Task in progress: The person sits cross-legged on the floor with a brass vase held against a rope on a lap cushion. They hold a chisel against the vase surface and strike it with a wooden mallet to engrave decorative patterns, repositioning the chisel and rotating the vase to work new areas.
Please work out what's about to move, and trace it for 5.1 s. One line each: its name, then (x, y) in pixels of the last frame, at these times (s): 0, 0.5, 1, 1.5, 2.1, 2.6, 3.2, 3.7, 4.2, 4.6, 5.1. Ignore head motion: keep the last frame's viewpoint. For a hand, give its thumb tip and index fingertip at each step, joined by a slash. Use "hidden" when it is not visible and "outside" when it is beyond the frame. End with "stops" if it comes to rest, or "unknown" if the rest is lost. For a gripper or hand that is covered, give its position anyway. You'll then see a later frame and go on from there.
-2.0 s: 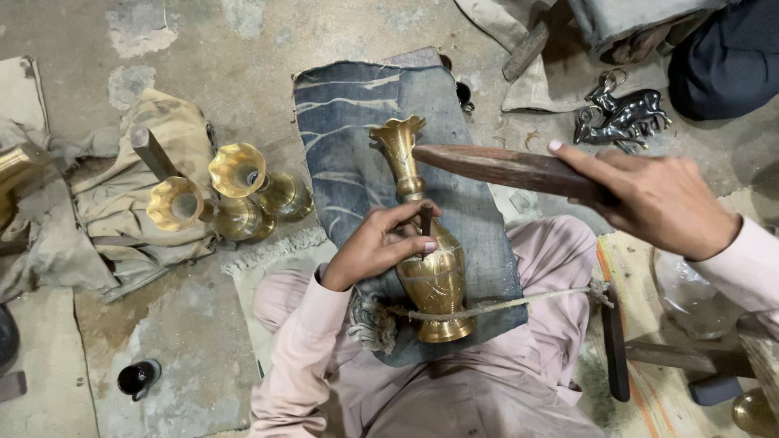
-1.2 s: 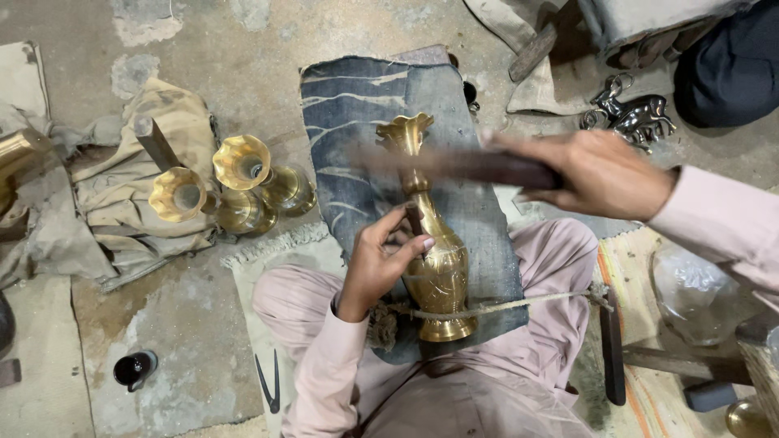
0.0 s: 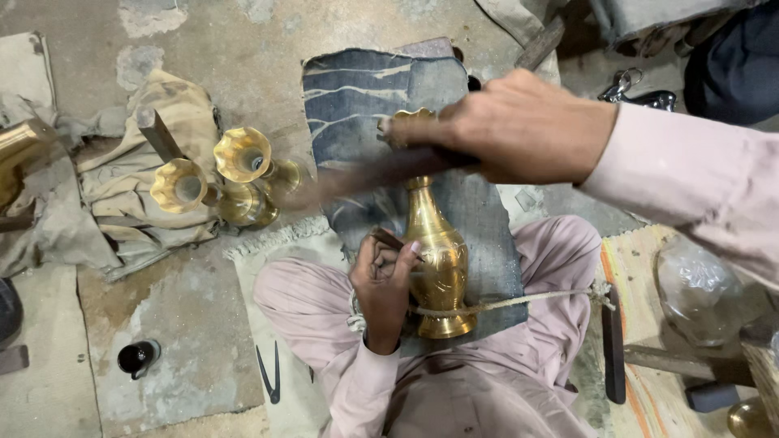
wooden mallet stick: (387, 173) (378, 159) (368, 198) (421, 207) (507, 207) (564, 243) (605, 228) (582, 225) (622, 210) (520, 235) (523, 223)
small metal chisel: (389, 240) (391, 240) (387, 251) (387, 254) (364, 207) (376, 172) (398, 208) (443, 215) (457, 229) (451, 230) (445, 225)
left hand: (413, 245)/(401, 237) (412, 247)/(401, 240) (410, 254)/(398, 250) (409, 252)/(394, 252) (383, 191)/(386, 187) (422, 161)/(394, 163) (410, 222)/(412, 197) (444, 238)/(451, 198) (452, 247)/(472, 215) (452, 248)/(460, 225) (450, 240)/(452, 217)
right hand: (468, 153)/(395, 128) (451, 188)/(395, 118) (465, 175)/(392, 151) (473, 178)/(429, 154) (538, 261)/(540, 200) (532, 289)/(556, 262) (570, 293)/(601, 246) (565, 291)/(596, 252) (598, 281)/(637, 246) (571, 281)/(576, 246) (592, 259)/(590, 224)

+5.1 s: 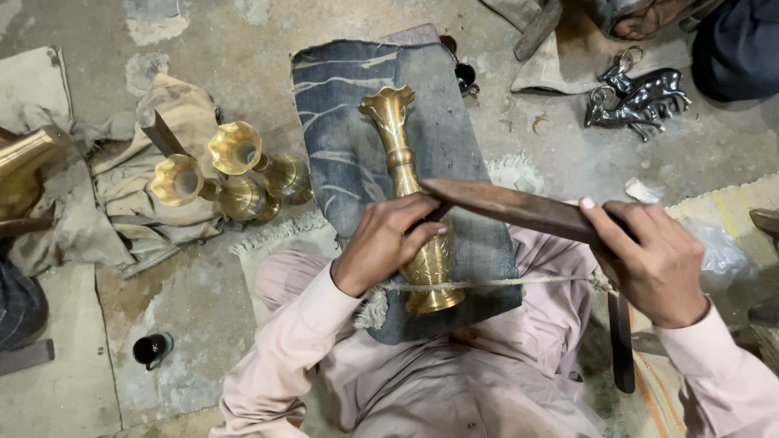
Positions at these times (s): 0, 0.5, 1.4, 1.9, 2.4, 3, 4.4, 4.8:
wooden mallet stick: (521, 209) (519, 205) (514, 143) (474, 178) (495, 181) (442, 206) (470, 195) (463, 158)
small metal chisel: (438, 213) (440, 213) (415, 220) (410, 220) (393, 235) (391, 241) (405, 227) (411, 221)
left hand: (444, 227)/(445, 204) (444, 230)/(447, 206) (426, 227)/(413, 205) (423, 227)/(413, 209) (411, 226)/(397, 215) (410, 231)/(385, 213) (422, 226)/(409, 221) (425, 225)/(412, 209)
right hand: (594, 244)/(588, 206) (582, 232)/(579, 204) (578, 184)/(585, 127) (564, 194)/(549, 151) (614, 190)/(571, 155) (565, 195)/(517, 167) (581, 192)/(531, 165) (558, 189)/(548, 124)

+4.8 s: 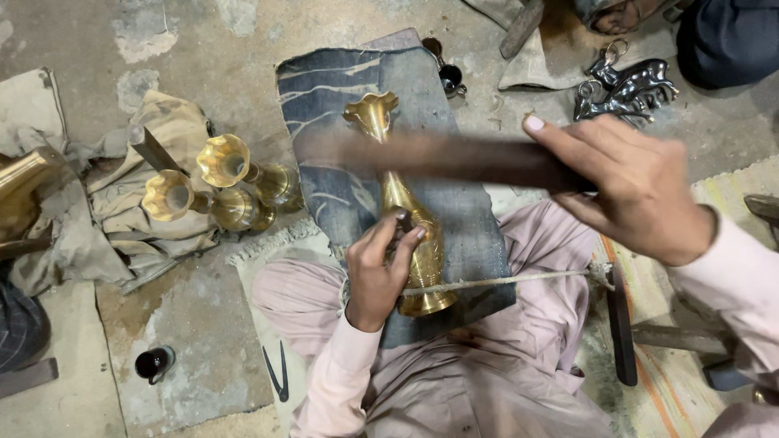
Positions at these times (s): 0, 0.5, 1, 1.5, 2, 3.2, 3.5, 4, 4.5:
wooden mallet stick: (450, 159) (470, 181) (499, 191) (523, 211) (530, 208) (509, 192) (471, 187) (482, 190) (471, 183)
small metal chisel: (403, 224) (411, 218) (400, 202) (439, 214) (442, 217) (410, 223) (406, 222) (410, 228) (408, 230)
left hand: (418, 228)/(403, 212) (424, 229)/(413, 208) (417, 213)/(410, 190) (439, 236)/(449, 199) (438, 237)/(449, 202) (422, 229)/(411, 209) (420, 230)/(406, 211) (422, 235)/(408, 220) (421, 237)/(403, 217)
right hand: (546, 185)/(532, 122) (548, 203)/(536, 147) (574, 224)/(562, 170) (585, 262)/(581, 211) (581, 249)/(601, 196) (577, 216)/(557, 175) (560, 212)/(549, 153) (565, 209)/(533, 168) (566, 206)/(538, 150)

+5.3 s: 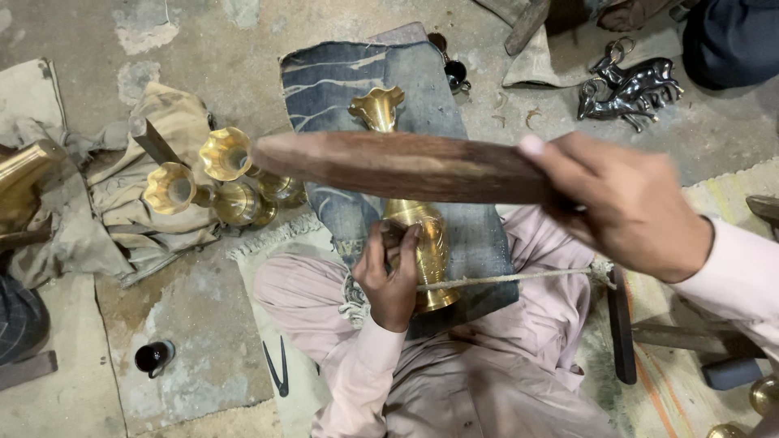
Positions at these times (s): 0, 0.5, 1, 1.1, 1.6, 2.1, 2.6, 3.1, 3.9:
wooden mallet stick: (414, 168) (461, 192) (489, 175) (488, 196) (503, 181) (538, 132) (531, 192) (539, 211) (543, 208)
small metal chisel: (394, 232) (415, 221) (423, 218) (427, 214) (433, 220) (431, 220) (336, 169) (363, 159) (369, 181)
left hand: (413, 231)/(393, 218) (422, 226)/(413, 222) (430, 228)/(423, 203) (434, 230)/(426, 211) (436, 233)/(434, 205) (434, 237)/(429, 208) (353, 164)/(356, 159) (408, 147)/(400, 141) (388, 186)/(388, 162)
right hand: (530, 191)/(509, 123) (553, 190)/(506, 161) (539, 213)/(539, 154) (545, 225)/(527, 182) (550, 222)/(557, 161) (550, 216)/(579, 148) (526, 257)/(555, 206) (516, 274)/(543, 227) (521, 275)/(532, 256)

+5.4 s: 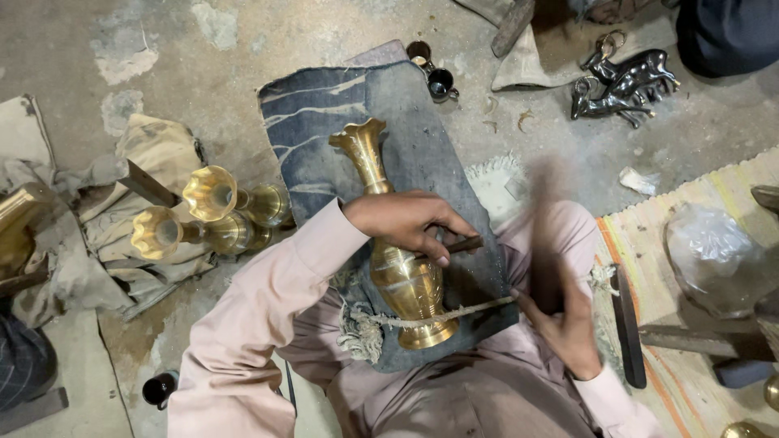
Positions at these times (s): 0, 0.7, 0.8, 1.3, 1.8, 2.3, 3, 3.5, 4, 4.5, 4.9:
wooden mallet stick: (547, 237) (539, 220) (541, 244) (541, 183) (571, 123) (530, 153) (514, 173) (524, 155) (504, 198) (539, 143) (542, 163)
small metal chisel: (461, 246) (451, 230) (449, 226) (439, 220) (438, 218) (438, 214) (437, 214) (434, 216) (433, 219) stops
left hand: (446, 268)/(481, 241) (444, 256)/(465, 217) (444, 254)/(461, 210) (438, 246)/(448, 204) (438, 243)/(444, 201) (436, 241)/(441, 203) (439, 241)/(441, 197) (439, 241)/(437, 198) (438, 243)/(435, 202) (435, 247)/(432, 207) (433, 249)/(433, 209)
right hand: (506, 286)/(551, 237) (524, 277)/(559, 218) (526, 276)/(543, 225) (542, 251)/(566, 189) (552, 222)/(584, 147) (531, 226)/(558, 153) (526, 234)/(541, 161) (534, 234)/(548, 165) (539, 245)/(534, 182) (546, 232)/(561, 167) (546, 234)/(567, 170)

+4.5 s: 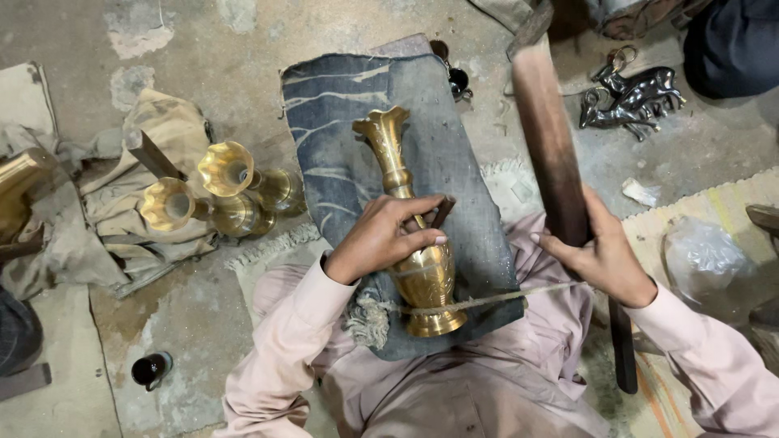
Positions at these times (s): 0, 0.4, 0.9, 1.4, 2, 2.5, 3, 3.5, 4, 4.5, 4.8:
wooden mallet stick: (550, 146) (553, 165) (547, 214) (541, 171) (576, 117) (549, 144) (574, 186) (562, 227) (559, 231) (592, 182) (541, 192)
small metal chisel: (442, 213) (440, 215) (439, 221) (432, 222) (436, 226) (434, 227) (371, 293) (414, 303) (413, 302) (386, 283) (388, 229)
left hand: (442, 240)/(442, 201) (440, 242)/(442, 203) (440, 243)/(441, 204) (436, 243)/(432, 206) (437, 245)/(435, 210) (437, 247)/(435, 211) (391, 282)/(387, 268) (418, 307)/(434, 285) (415, 310)/(434, 286) (399, 289)/(397, 270) (405, 239)/(395, 216)
right hand: (551, 234)/(571, 170) (552, 235)/(578, 173) (547, 245)/(542, 188) (564, 231)/(581, 162) (561, 220)/(581, 152) (561, 227)/(577, 155) (557, 249)/(567, 221) (541, 283)/(547, 261) (548, 298)/(551, 273) (590, 274)/(591, 220) (589, 262)/(585, 190)

